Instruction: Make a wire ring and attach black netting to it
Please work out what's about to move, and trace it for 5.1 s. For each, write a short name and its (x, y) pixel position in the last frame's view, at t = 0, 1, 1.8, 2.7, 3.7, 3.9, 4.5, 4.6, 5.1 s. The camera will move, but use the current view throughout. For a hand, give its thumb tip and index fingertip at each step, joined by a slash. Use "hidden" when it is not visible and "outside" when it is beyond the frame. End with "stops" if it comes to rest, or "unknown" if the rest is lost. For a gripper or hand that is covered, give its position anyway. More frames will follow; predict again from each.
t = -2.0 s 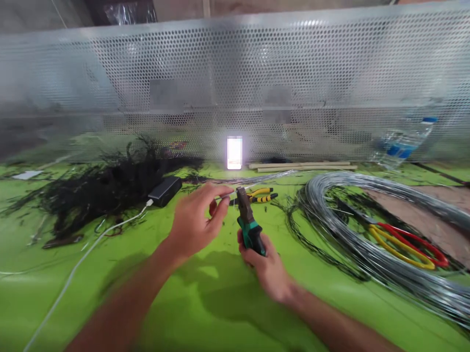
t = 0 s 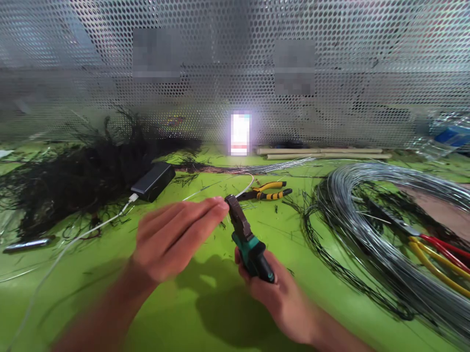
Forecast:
green and black handled pliers: (248, 242) (251, 247) (245, 250) (251, 257) (256, 251) (258, 254) stops
left hand: (214, 218)/(225, 209) (227, 213)/(226, 209) (222, 209)/(223, 216) (222, 214)/(226, 218) (222, 216)/(231, 206) (219, 216)/(239, 221) (216, 212)/(234, 207) (215, 211)/(234, 210) (223, 213)/(229, 217)
right hand: (247, 286)/(238, 269) (245, 290)/(241, 274) (243, 287)/(238, 270) (247, 302)/(236, 265) (250, 295)/(241, 271) (250, 295)/(242, 267) (249, 302)/(244, 263) stops

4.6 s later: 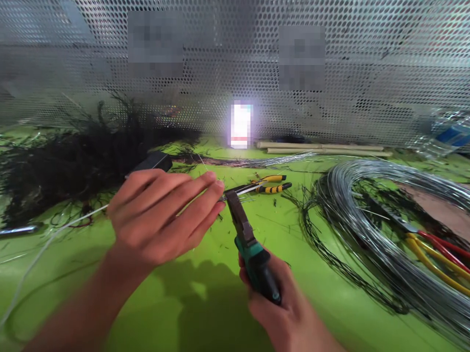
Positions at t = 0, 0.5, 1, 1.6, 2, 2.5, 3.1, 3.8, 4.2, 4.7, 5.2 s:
green and black handled pliers: (252, 249) (251, 248) (251, 247) (252, 243) (251, 241) (247, 236) (248, 241) (249, 255) (251, 251) (247, 250) (247, 248)
left hand: (211, 199)/(230, 197) (219, 200)/(225, 205) (222, 198)/(222, 190) (212, 204)/(221, 198) (214, 199)/(217, 199) (222, 198)/(217, 198) (214, 197)/(219, 193) (204, 203)/(218, 194) (211, 201)/(218, 206) (215, 201)/(220, 208) (211, 206)/(215, 205)
right hand: (243, 294)/(239, 255) (244, 292)/(240, 255) (246, 287)/(243, 258) (249, 290)/(242, 264) (249, 293)/(242, 268) (245, 284)/(248, 271) (244, 286)/(239, 260) (246, 304)/(241, 265) (247, 296)/(242, 262) (244, 293)/(243, 261) (245, 290)/(243, 259)

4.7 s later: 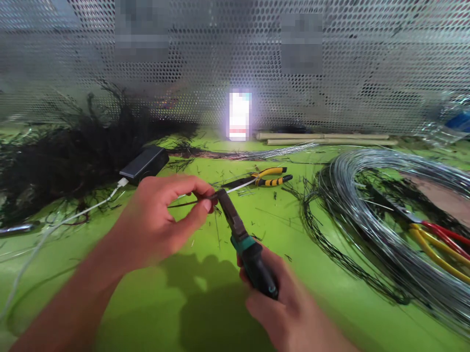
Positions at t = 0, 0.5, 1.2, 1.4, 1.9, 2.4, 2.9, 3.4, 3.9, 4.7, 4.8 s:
left hand: (210, 196)/(216, 203) (207, 201)/(210, 201) (204, 203)/(210, 202) (208, 203)/(209, 201) (225, 196)/(222, 201) (214, 196)/(205, 218) (213, 190)/(207, 184) (204, 199)/(219, 197) (219, 198)/(220, 201) (211, 198)/(214, 196) (211, 199)/(211, 197)
right hand: (242, 288)/(242, 255) (244, 285)/(242, 253) (243, 286)/(237, 267) (245, 284)/(242, 272) (244, 285)/(235, 266) (243, 288)/(237, 245) (243, 287)/(240, 246) (243, 292)/(241, 252) stops

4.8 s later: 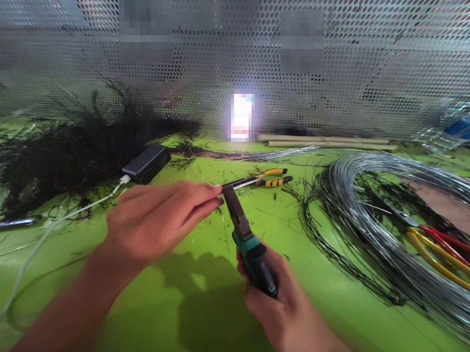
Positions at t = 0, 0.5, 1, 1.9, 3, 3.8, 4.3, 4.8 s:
green and black handled pliers: (248, 242) (247, 240) (243, 241) (247, 248) (247, 233) (248, 257) (247, 253) (246, 250)
thin silver wire piece: (221, 192) (221, 191) (216, 192) (219, 195) (218, 187) (216, 205) (212, 210) (215, 200)
left hand: (214, 196)/(214, 195) (222, 195)/(214, 194) (222, 191)/(219, 213) (200, 197)/(217, 203) (211, 198)/(219, 196) (199, 215)/(204, 210) (212, 211)/(206, 213) (200, 200)/(200, 179)
right hand: (243, 287)/(241, 253) (243, 285)/(237, 253) (241, 284)/(235, 255) (240, 292)/(238, 255) (242, 289)/(239, 269) (244, 300)/(236, 262) unknown

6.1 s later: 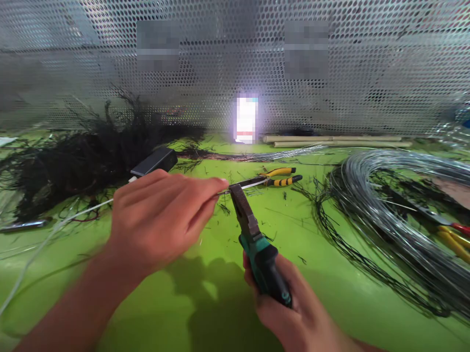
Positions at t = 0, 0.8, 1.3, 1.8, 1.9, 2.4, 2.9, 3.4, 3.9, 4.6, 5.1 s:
green and black handled pliers: (257, 244) (257, 254) (253, 256) (258, 245) (259, 245) (257, 242) (255, 243) (255, 245) (253, 249) (253, 250) (250, 245)
thin silver wire piece: (228, 191) (225, 199) (220, 199) (230, 190) (230, 190) (227, 191) (225, 191) (226, 192) (221, 194) stops
left hand: (213, 196)/(227, 193) (220, 204)/(219, 207) (223, 197)/(218, 223) (212, 200)/(228, 202) (214, 197)/(229, 196) (221, 193)/(227, 181) (221, 194)/(225, 197) (221, 193)/(222, 205) (213, 190)/(214, 214) (207, 198)/(218, 204) (204, 194)/(204, 209)
right hand: (255, 294)/(248, 260) (252, 303)/(245, 261) (251, 307)/(246, 259) (251, 298)/(245, 275) (253, 293)/(244, 268) (255, 293)/(245, 276) (251, 291)/(245, 262) (249, 296)/(242, 269) (250, 304)/(248, 283) (248, 306)/(242, 270) (251, 297)/(246, 265)

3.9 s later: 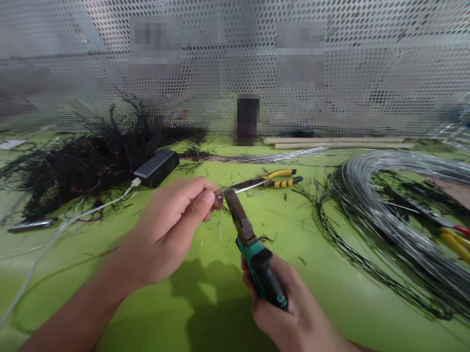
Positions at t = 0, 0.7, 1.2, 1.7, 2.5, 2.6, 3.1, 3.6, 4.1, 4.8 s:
left hand: (214, 191)/(214, 214) (207, 199)/(218, 205) (205, 195)/(205, 209) (216, 203)/(212, 215) (212, 203)/(221, 198) (214, 204)/(223, 200) (222, 196)/(220, 207) (204, 206)/(225, 210) (211, 200)/(233, 201) (216, 195)/(214, 174)
right hand: (249, 304)/(248, 283) (247, 306)/(242, 270) (250, 297)/(246, 265) (251, 301)/(244, 275) (250, 292)/(242, 266) (250, 293)/(243, 271) (247, 300)/(243, 263) (247, 293)/(247, 259) (247, 294)/(246, 272) (246, 296)/(243, 260)

